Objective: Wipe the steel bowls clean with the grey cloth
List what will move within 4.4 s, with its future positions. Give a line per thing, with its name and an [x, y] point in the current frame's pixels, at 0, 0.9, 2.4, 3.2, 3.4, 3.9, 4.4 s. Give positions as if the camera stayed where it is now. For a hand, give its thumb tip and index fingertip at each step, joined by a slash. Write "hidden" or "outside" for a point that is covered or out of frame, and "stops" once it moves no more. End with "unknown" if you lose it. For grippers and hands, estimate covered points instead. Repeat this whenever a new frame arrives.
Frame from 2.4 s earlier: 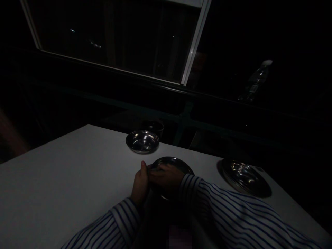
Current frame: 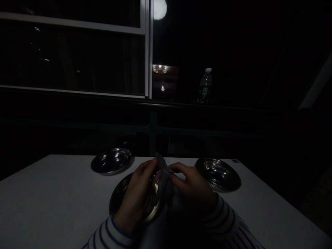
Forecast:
grey cloth: [164, 178] [190, 169] [169, 185] [168, 173] [169, 171] [172, 181] [163, 179]
left hand: [157, 161]/[158, 161] [161, 173]/[163, 162] [170, 175]/[170, 166] [143, 161]/[142, 156] [141, 161]/[140, 164] [162, 179]/[161, 169] [156, 163]/[160, 170]
right hand: [169, 175]/[164, 173] [202, 148]/[200, 147] [177, 173]/[171, 176] [198, 159]/[195, 152] [202, 156]/[199, 157] [196, 156]/[192, 153] [175, 196]/[167, 192]

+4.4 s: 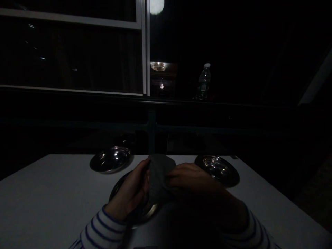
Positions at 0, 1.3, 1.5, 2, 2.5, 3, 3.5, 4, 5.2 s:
steel bowl: [136, 198] [136, 198] [136, 198] [137, 197] [147, 187] [159, 191] [153, 182] [147, 182] [148, 181]
grey cloth: [161, 176] [188, 155] [189, 163] [188, 188] [189, 183] [178, 173] [170, 163] [166, 168] [161, 171]
left hand: [154, 161]/[158, 167] [158, 176]/[159, 177] [151, 211]/[152, 207] [147, 220]/[148, 217] [144, 171]/[145, 178] [151, 166]/[159, 170] [153, 163]/[158, 170] [148, 164]/[151, 177] [148, 162]/[152, 180]
right hand: [172, 193]/[165, 189] [187, 146]/[184, 145] [194, 153]/[191, 149] [193, 170]/[189, 168] [192, 167]/[188, 162] [176, 176]/[172, 159] [166, 180]/[162, 162] [161, 186]/[156, 171] [153, 193]/[149, 175]

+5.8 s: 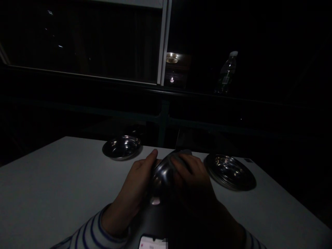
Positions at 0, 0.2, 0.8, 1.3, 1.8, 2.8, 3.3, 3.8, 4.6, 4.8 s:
steel bowl: [165, 176] [163, 177] [161, 181] [157, 182] [159, 178] [156, 175] [164, 169] [170, 167] stops
grey cloth: [179, 163] [176, 162] [177, 165] [175, 166] [175, 169] [183, 166] [187, 164] [185, 166] [184, 161] [184, 163]
left hand: [161, 149]/[163, 171] [163, 153]/[163, 169] [165, 158]/[167, 170] [164, 159]/[168, 169] [165, 158]/[169, 169] [156, 152]/[161, 162] [159, 151]/[165, 161] [162, 155]/[163, 165] stops
right hand: [174, 176]/[169, 161] [166, 185]/[162, 168] [165, 190]/[162, 172] [165, 191]/[159, 175] [161, 198]/[154, 186] unknown

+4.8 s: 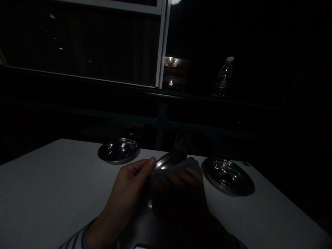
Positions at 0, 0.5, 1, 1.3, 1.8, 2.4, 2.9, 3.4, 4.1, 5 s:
steel bowl: [166, 174] [166, 177] [167, 176] [169, 180] [169, 178] [164, 178] [165, 181] [165, 174] [164, 177] [167, 182]
grey cloth: [181, 168] [180, 166] [172, 169] [174, 169] [178, 170] [174, 169] [180, 165] [176, 173] [181, 169] [177, 169]
left hand: [159, 160]/[160, 170] [160, 161]/[161, 173] [163, 164]/[160, 180] [164, 165]/[162, 181] [163, 162]/[162, 180] [161, 161]/[160, 177] [159, 159]/[161, 172] [155, 157]/[158, 169] [158, 159]/[159, 171] [160, 164]/[157, 184]
right hand: [165, 198]/[162, 181] [167, 193]/[169, 171] [163, 194]/[162, 175] [167, 189]/[168, 171] [163, 194]/[161, 175] [166, 189]/[163, 173] [184, 173]/[177, 159] [165, 199]/[160, 185] [167, 193]/[163, 179] [174, 185]/[169, 171]

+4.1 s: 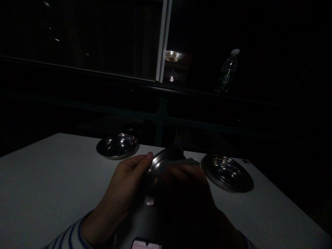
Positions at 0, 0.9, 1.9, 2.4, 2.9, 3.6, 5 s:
steel bowl: [163, 173] [166, 178] [164, 170] [165, 168] [164, 165] [166, 173] [164, 172]
grey cloth: [182, 165] [177, 165] [176, 170] [175, 167] [176, 172] [178, 165] [179, 163]
left hand: [157, 154]/[159, 167] [160, 160]/[156, 180] [161, 162]/[165, 168] [160, 161]/[164, 164] [156, 157]/[160, 164] [158, 159]/[154, 180] [154, 153]/[156, 167]
right hand: [167, 189]/[162, 175] [173, 181]/[169, 167] [154, 202]/[146, 188] [160, 196]/[155, 180] [154, 205]/[143, 192] [177, 180]/[173, 165] [178, 179]/[173, 166]

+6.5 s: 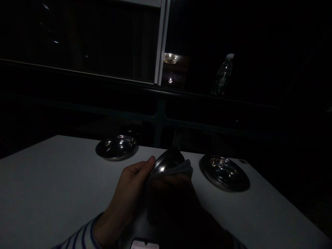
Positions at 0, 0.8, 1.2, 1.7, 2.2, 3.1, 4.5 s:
steel bowl: [164, 172] [161, 179] [159, 175] [160, 173] [159, 164] [163, 167] [166, 178]
grey cloth: [177, 170] [170, 164] [174, 168] [173, 174] [174, 172] [177, 166] [179, 166]
left hand: [158, 159]/[158, 177] [154, 158]/[160, 180] [157, 163]/[158, 174] [157, 163]/[164, 170] [151, 155]/[157, 153] [152, 157]/[156, 170] [158, 161]/[157, 178]
right hand: [155, 200]/[153, 190] [167, 182]/[163, 168] [153, 203]/[148, 184] [147, 206]/[142, 197] unknown

